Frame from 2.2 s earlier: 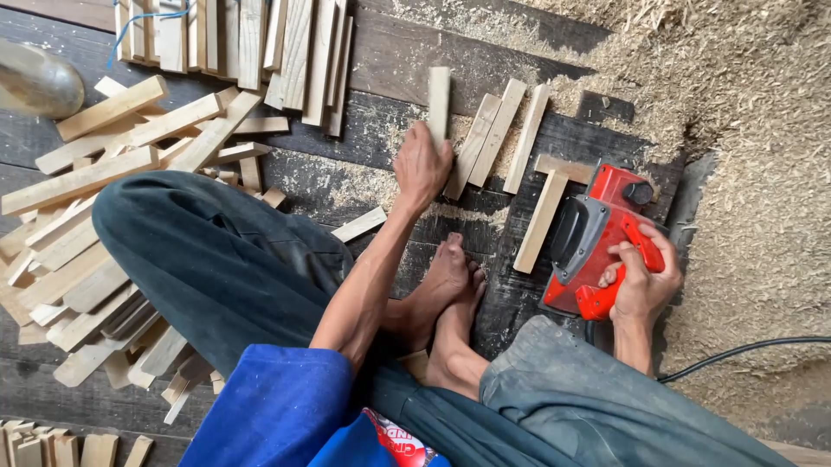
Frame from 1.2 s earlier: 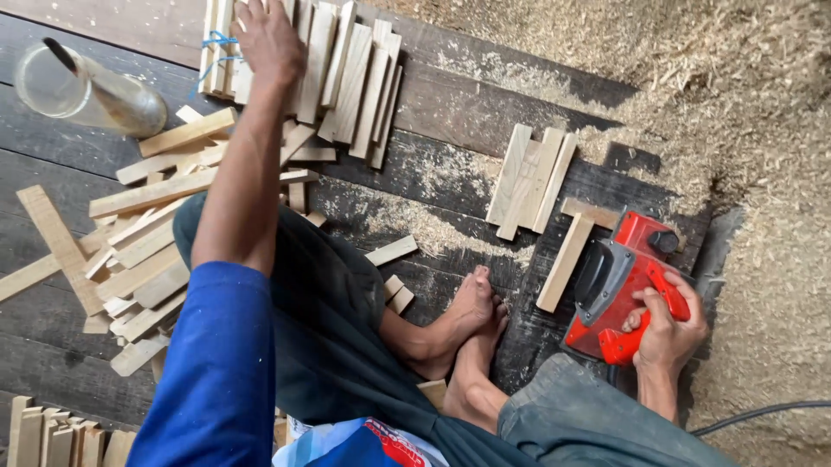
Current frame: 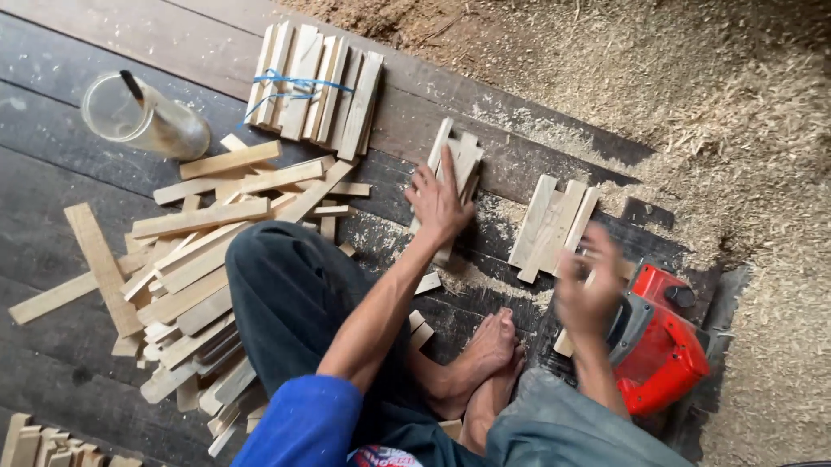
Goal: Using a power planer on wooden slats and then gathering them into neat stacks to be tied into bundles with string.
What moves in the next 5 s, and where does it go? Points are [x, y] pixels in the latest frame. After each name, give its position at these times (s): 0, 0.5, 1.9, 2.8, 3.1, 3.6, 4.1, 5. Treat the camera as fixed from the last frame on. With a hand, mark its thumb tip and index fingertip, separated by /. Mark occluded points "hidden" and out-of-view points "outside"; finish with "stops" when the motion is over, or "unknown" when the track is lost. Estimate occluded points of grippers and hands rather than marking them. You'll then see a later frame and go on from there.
stack of wooden slats: [449, 175] [459, 207] [507, 238] [515, 242] [505, 247] [537, 242] [560, 266] [526, 244]
bundle of wooden slats: [312, 88] [312, 88] [312, 88] [312, 88] [312, 88] [320, 92] [350, 92] [472, 182]
blue string: [299, 86] [299, 86] [299, 86] [299, 86] [299, 86] [312, 88] [320, 77] [486, 150]
left hand: [469, 204]/[443, 145] [478, 198]/[434, 189] [495, 181]/[465, 210] [486, 240]/[477, 240] [468, 277]/[466, 253] [317, 94]/[309, 85] [410, 64]/[400, 77] [493, 165]/[497, 164]
right hand: [566, 249]/[597, 226] [480, 194]/[483, 198] [512, 234]/[496, 214] [531, 241]/[517, 218] [508, 246]/[506, 213] [555, 262]/[517, 208] [579, 282]/[533, 240] [510, 250]/[510, 222]

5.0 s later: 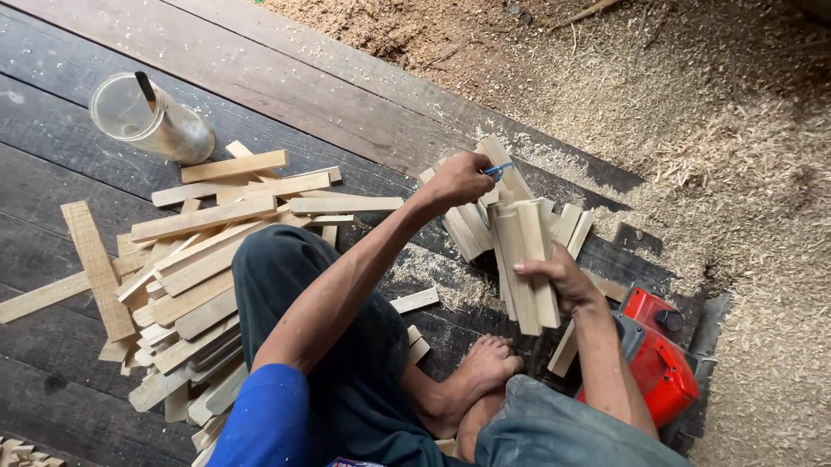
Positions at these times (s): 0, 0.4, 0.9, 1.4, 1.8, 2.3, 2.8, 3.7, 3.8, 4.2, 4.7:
stack of wooden slats: [527, 263] [516, 226] [499, 212] [505, 219] [488, 220] [499, 198] hidden hidden hidden hidden hidden
bundle of wooden slats: [474, 201] [468, 204] [476, 203] [472, 207] [471, 200] [484, 193] [493, 196] [473, 209] stops
blue string: [495, 170] [489, 161] [482, 160] [496, 174] [483, 151] [495, 187] [485, 202] stops
pale wooden slat: [414, 301] [414, 301] [414, 301] [414, 301] [414, 301] [414, 301] [414, 301] [414, 301] [416, 300] [433, 319] [469, 293]
left hand: [494, 185]/[497, 185] [497, 168]/[493, 182] [489, 165]/[491, 179] [496, 181]/[495, 189] [490, 175]/[486, 177] [466, 213]/[469, 204] [476, 178]/[460, 152] [468, 144]/[462, 98] [467, 165]/[454, 137] [437, 177]/[422, 158] [453, 210]/[453, 205]
right hand: [511, 268]/[510, 241] [484, 244]/[519, 218] [467, 235]/[502, 214] [471, 234]/[502, 201] [466, 205]/[489, 171] [542, 217]/[563, 208] [549, 221]/[566, 208] [443, 330]/[438, 321] [421, 326]/[412, 312] [452, 331]/[455, 308] [492, 337]/[479, 332]

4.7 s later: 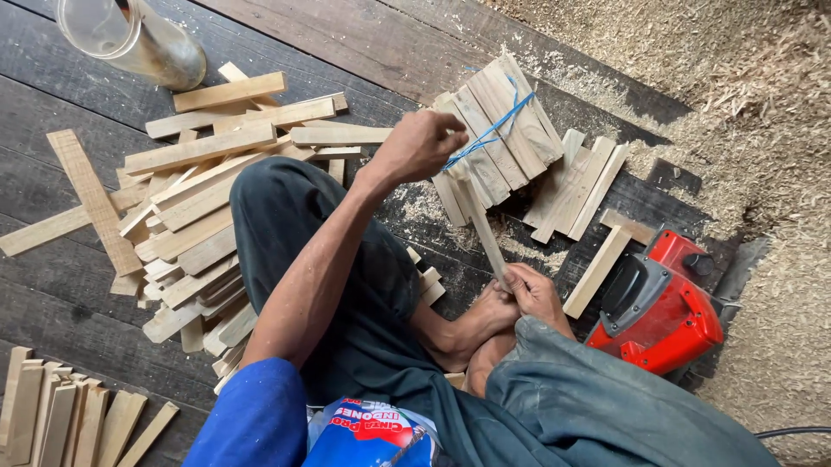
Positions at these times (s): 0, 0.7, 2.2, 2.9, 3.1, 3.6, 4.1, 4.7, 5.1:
bundle of wooden slats: [493, 140] [485, 139] [455, 87] stops
blue string: [493, 130] [503, 116] [549, 29] [574, 174] [555, 220] [563, 222] [563, 210] [555, 216] [555, 225]
pale wooden slat: [482, 227] [415, 228] stops
left hand: [468, 137]/[468, 132] [481, 157]/[475, 137] [519, 15]/[516, 31] [547, 156]/[581, 157] [546, 168]/[580, 158] [564, 209]/[581, 203] [559, 216]/[554, 220] [550, 215]/[547, 224] [546, 216]/[542, 225]
right hand: [503, 275]/[491, 270] [484, 228]/[487, 217] [494, 216]/[503, 194] [591, 205]/[663, 188] [590, 227]/[617, 210] [561, 230]/[551, 230] [566, 233]/[562, 233] [597, 230]/[583, 224] [628, 237]/[596, 236]

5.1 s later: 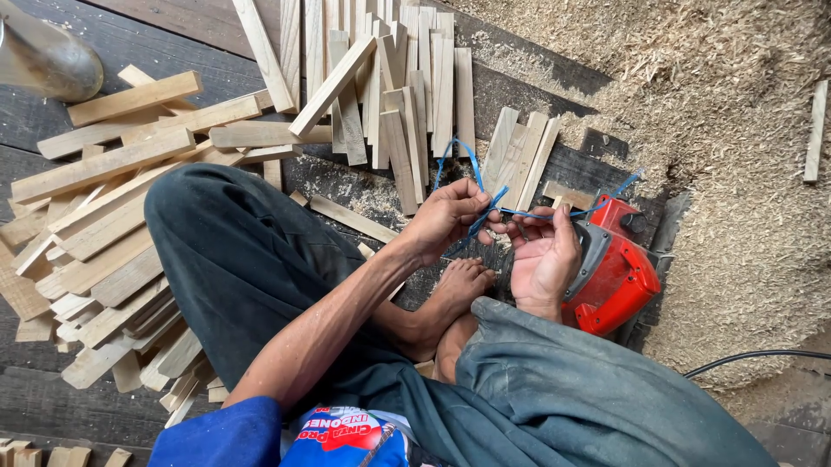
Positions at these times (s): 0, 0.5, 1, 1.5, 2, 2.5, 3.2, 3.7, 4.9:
blue string: [493, 205] [490, 197] [533, 165] [558, 107] [563, 103] [559, 123] [562, 136] [559, 144] [540, 147]
handful of wooden slats: hidden hidden [406, 133] [404, 144] [393, 96] [404, 131] [469, 170] [504, 170] [504, 174]
left hand: [489, 197]/[487, 206] [488, 194]/[485, 200] [484, 177]/[490, 164] [400, 144]/[375, 137] [453, 127]/[384, 84] [428, 148]/[372, 102] [446, 191]/[432, 161] [476, 211]/[467, 183] [502, 187]/[485, 166]
right hand: [567, 207]/[539, 211] [537, 203]/[519, 192] [546, 185]/[541, 172] [566, 116]/[581, 103] [576, 139]/[584, 122] [575, 166]/[582, 152] [568, 166]/[574, 155] [572, 162]/[576, 148] [556, 179]/[558, 166]

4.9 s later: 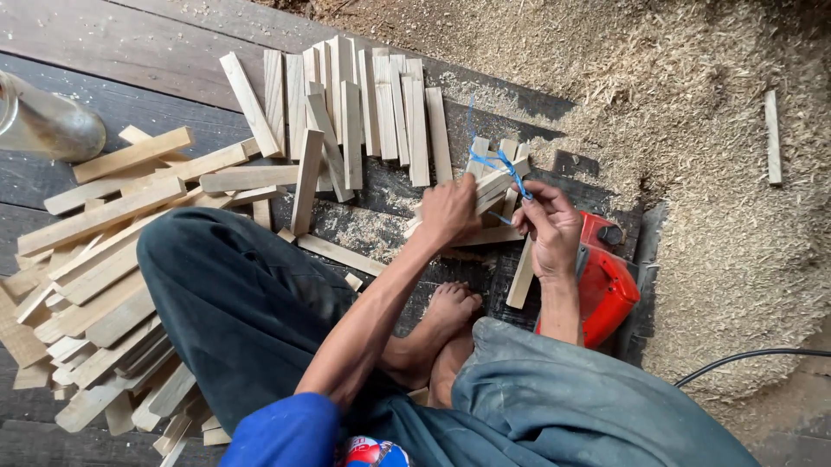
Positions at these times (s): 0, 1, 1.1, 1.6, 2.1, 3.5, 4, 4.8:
blue string: [506, 169] [514, 170] [514, 172] [513, 169] [519, 166] [505, 138] [511, 145] [517, 155]
left hand: [483, 209]/[466, 191] [483, 188]/[464, 159] [482, 196]/[453, 167] [495, 245]/[496, 237] [485, 237]/[484, 219] [434, 200]/[411, 185] [479, 307]/[486, 296] [470, 207]/[458, 180]
right hand: [525, 197]/[525, 185] [535, 194]/[539, 177] [540, 193]/[545, 176] [542, 189]/[544, 171] [551, 188]/[551, 169] [513, 148]/[514, 135] [531, 157]/[542, 137] [528, 189]/[539, 171]

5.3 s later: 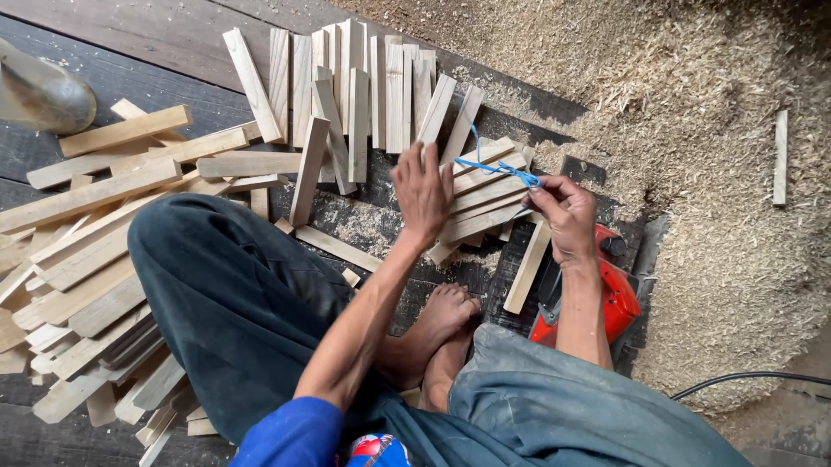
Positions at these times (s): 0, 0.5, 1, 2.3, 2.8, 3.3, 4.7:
pale wooden slat: [464, 125] [464, 125] [464, 125] [463, 117] [449, 92] [475, 201] hidden
row of wooden slats: [412, 99] [402, 95] [401, 96] [401, 102] [401, 102] [401, 102] [412, 138]
left hand: [450, 163]/[435, 144] [419, 133]/[405, 87] [404, 138]/[404, 100] [469, 150]/[448, 133] [453, 98]/[449, 101] [479, 216]/[470, 207] [422, 185]/[415, 115]
right hand: [532, 189]/[533, 182] [543, 191]/[544, 184] [522, 176]/[531, 156] [528, 189]/[526, 171] [534, 191]/[532, 173] [524, 186]/[530, 165] [525, 189]/[539, 171]

